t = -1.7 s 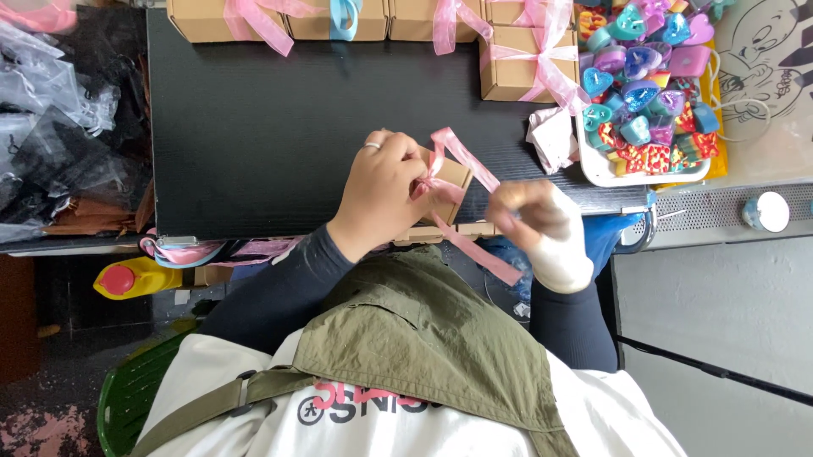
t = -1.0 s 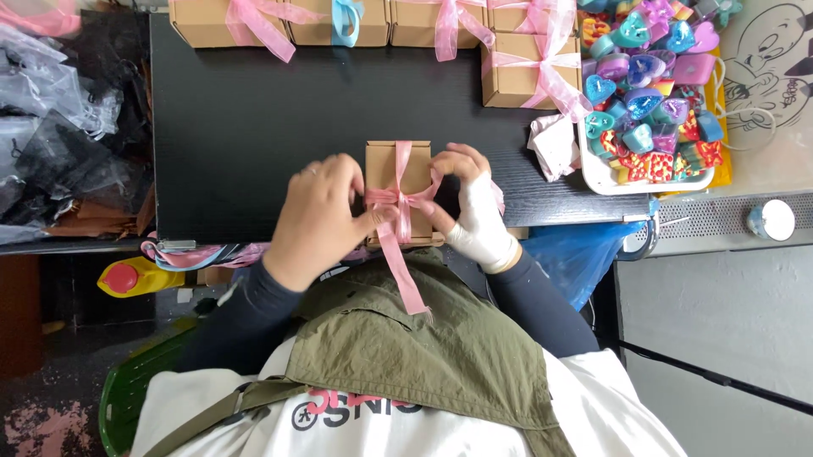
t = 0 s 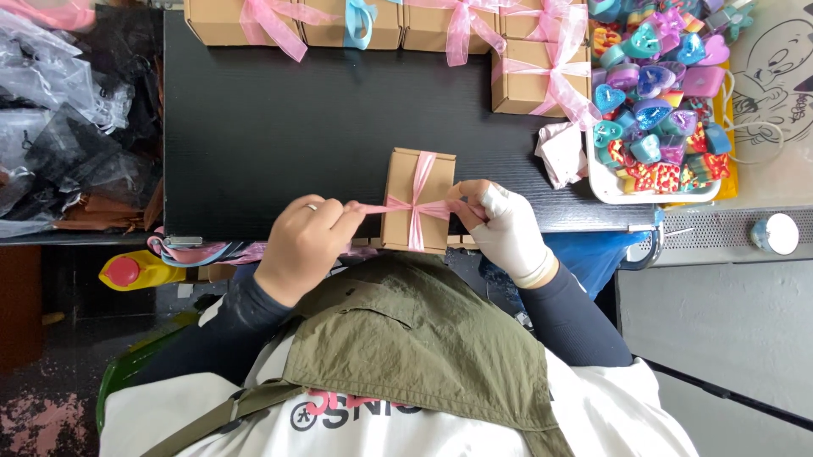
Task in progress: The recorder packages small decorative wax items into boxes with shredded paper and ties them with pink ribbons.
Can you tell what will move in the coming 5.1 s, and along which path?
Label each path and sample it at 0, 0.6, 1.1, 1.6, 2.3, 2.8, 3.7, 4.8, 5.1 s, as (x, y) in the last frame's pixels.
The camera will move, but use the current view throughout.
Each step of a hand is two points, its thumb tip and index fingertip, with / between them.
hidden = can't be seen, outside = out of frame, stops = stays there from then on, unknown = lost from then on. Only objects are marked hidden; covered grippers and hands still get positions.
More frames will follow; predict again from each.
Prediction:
small brown cardboard box: (418, 201) (418, 201) (416, 199) (405, 186) stops
pink ribbon: (415, 207) (414, 206) (410, 203) (396, 190) stops
left hand: (357, 217)/(354, 215) (373, 234)/(366, 205) (385, 208)/(365, 217) (372, 204)/(351, 211) (387, 262)/(388, 243) (392, 220)/(354, 202) (377, 189)/(359, 194) (379, 204)/(398, 189) (396, 195)/(410, 174)
right hand: (453, 207)/(459, 198) (445, 230)/(435, 226) (440, 226)/(424, 217) (425, 219)/(409, 208) (423, 211)/(409, 204) (427, 212)/(410, 204) (427, 210)/(408, 202) (432, 211)/(409, 204) (436, 210)/(411, 194)

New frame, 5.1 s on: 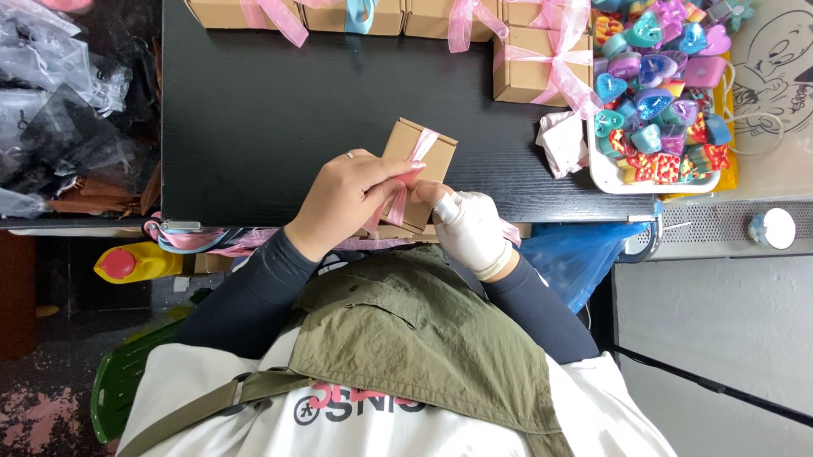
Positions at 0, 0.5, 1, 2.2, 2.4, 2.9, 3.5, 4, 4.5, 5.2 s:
small brown cardboard box: (413, 175) (415, 177) (417, 182) (421, 194) (425, 202) (431, 211) (426, 196) (434, 194) (426, 173) (448, 59)
pink ribbon: (405, 180) (409, 192) (414, 192) (418, 203) (420, 212) (427, 215) (423, 203) (432, 204) (436, 186) (463, 46)
left hand: (403, 188)/(418, 167) (403, 180)/(382, 177) (407, 183)/(384, 180) (413, 190)/(421, 185) (411, 196)/(419, 198) (426, 213)/(431, 218) (420, 206)/(404, 183) (373, 198)/(346, 191) (408, 221)/(439, 216) (465, 131)/(484, 65)
right hand: (442, 204)/(418, 187) (449, 196)/(434, 187) (460, 196)/(460, 173) (443, 215)/(470, 187) (454, 206)/(474, 180) (437, 201)/(475, 156) (435, 207)/(466, 185) (472, 200)/(502, 186) (482, 188)/(502, 153) (523, 239)/(527, 237)

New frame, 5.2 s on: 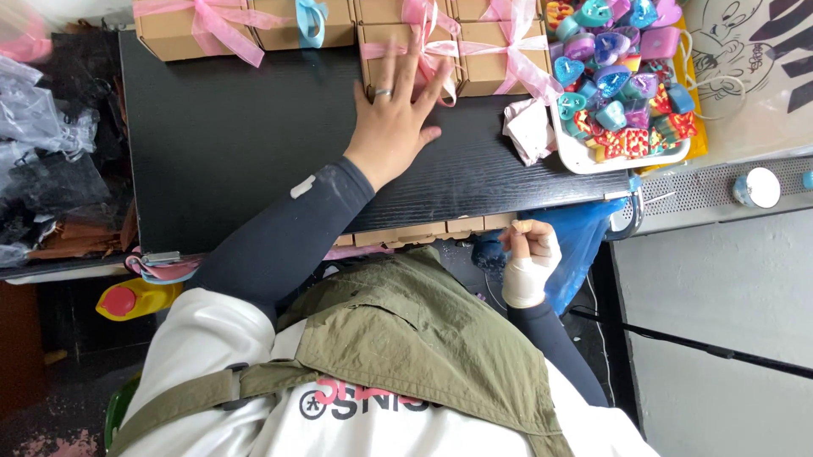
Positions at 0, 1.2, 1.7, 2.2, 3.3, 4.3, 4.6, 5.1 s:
small brown cardboard box: (406, 61) (440, 79) stops
pink ribbon: (419, 47) (457, 76) stops
left hand: (438, 130)/(446, 62) (309, 194)/(304, 168) (304, 186)/(294, 159) (304, 187)/(290, 155) (290, 177)/(290, 160) (295, 178)/(294, 159) stops
right hand: (509, 229)/(513, 227) (405, 248)/(398, 236) (412, 260)/(394, 249) (419, 243)/(410, 241) (503, 236)/(521, 260) (398, 240)/(401, 240) (402, 237)/(388, 230) (443, 257)/(440, 255)

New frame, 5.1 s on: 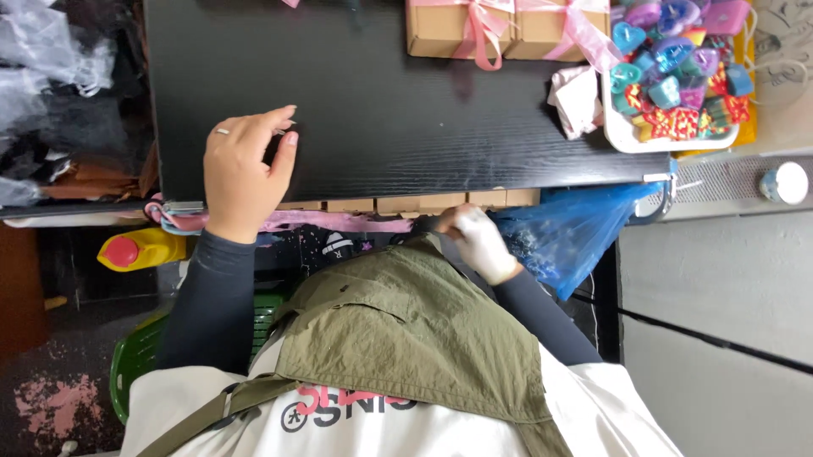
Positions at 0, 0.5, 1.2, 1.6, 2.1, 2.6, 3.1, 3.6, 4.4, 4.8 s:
small brown cardboard box: hidden hidden (443, 194) (421, 198) (423, 200) (423, 198) (438, 202) (483, 225) (578, 266) (579, 152)
left hand: (293, 135)/(291, 113) (292, 129)/(291, 114) (282, 122)/(287, 113) (287, 119)/(288, 109) (288, 121)/(289, 104) (289, 124)/(288, 107) (281, 121)/(282, 105) (283, 122)/(282, 110) (359, 147)/(363, 136) (373, 153)/(377, 141)
right hand: (447, 230)/(446, 228) (642, 106)/(662, 98) (434, 191)/(449, 185) (428, 198)/(447, 198) (427, 202)/(418, 203) (434, 203)/(427, 203) (448, 211)/(449, 204) (512, 248)/(515, 226) (647, 274)/(633, 252) (653, 195)/(669, 161)

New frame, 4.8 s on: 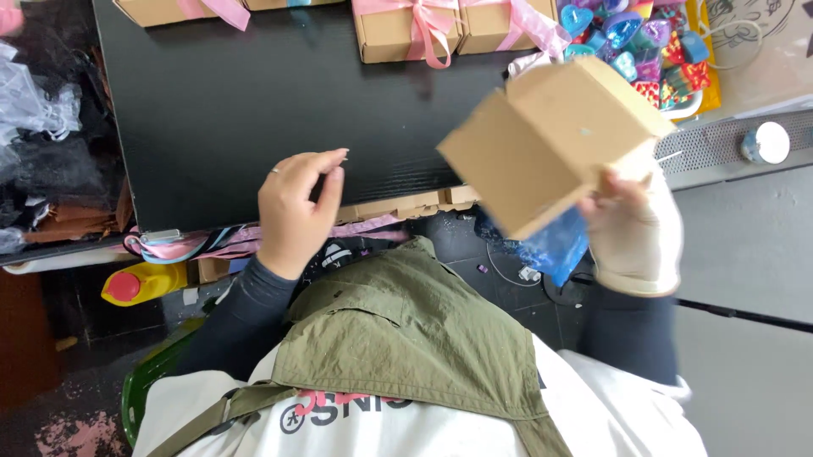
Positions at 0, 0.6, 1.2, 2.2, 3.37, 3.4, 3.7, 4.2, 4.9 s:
small brown cardboard box: (549, 146) (441, 133) (368, 110) (372, 104) stops
bunch of blue and white shredded paper: hidden hidden hidden hidden (492, 218) (491, 221) (486, 229) (486, 226) (407, 222)
blue plastic bag: (553, 244) (553, 244) (553, 244) (548, 219) (553, 219) (553, 219) (553, 217) (555, 213) (513, 243)
left hand: (338, 168)/(340, 156) (412, 192)/(392, 152) (371, 172)/(301, 87) (475, 261)/(474, 243) (460, 240)/(459, 207) (460, 240)/(458, 207) (464, 250)/(468, 236) (462, 240)/(472, 230) (389, 161)/(456, 172)
right hand: (617, 181)/(631, 146) (417, 198)/(442, 157) (498, 186)/(501, 176) (505, 186)/(477, 188) (509, 215)/(496, 201) (513, 212)/(494, 202) (507, 208)/(496, 207) (494, 229)/(482, 219) (399, 215)/(386, 187)

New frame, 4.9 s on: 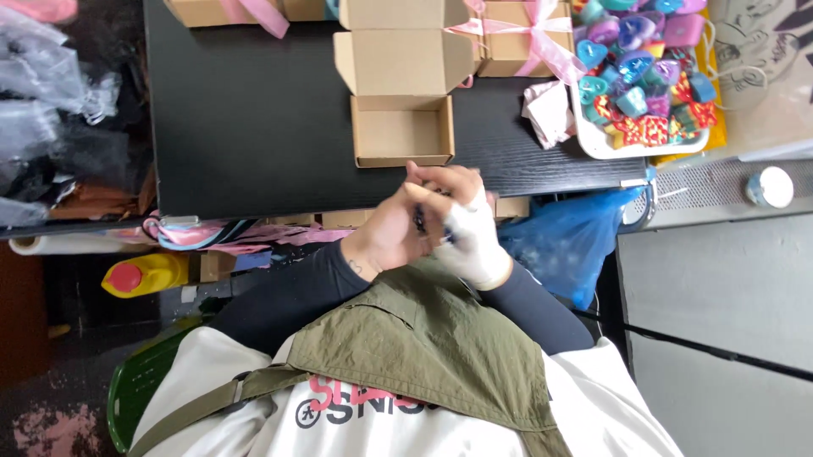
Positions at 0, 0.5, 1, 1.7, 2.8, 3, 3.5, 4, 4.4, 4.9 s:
small brown cardboard box: (401, 104) (401, 104) (401, 104) (404, 111) (405, 105) (407, 104) (408, 112) (417, 121) (415, 121) (423, 122)
bunch of blue and white shredded paper: (426, 221) (434, 186) (404, 125) (411, 135) (403, 132) (400, 132) (406, 142) (410, 148) (411, 155) (422, 152)
left hand: (413, 161)/(475, 178) (426, 192)/(449, 169) (403, 130)/(383, 107) (403, 187)/(381, 160) (392, 184)/(385, 137) (388, 181)/(381, 134) (391, 196)/(374, 155) (402, 199)/(380, 164) (415, 196)/(400, 151) (393, 197)/(365, 138)
right hand: (421, 211)/(412, 182) (416, 204)/(432, 113) (432, 177)/(445, 150) (428, 191)/(443, 154) (417, 190)/(423, 144) (406, 195)/(420, 140) (430, 201)/(442, 157) (417, 214)/(424, 165) (408, 213)/(420, 154) (522, 143)/(552, 115)

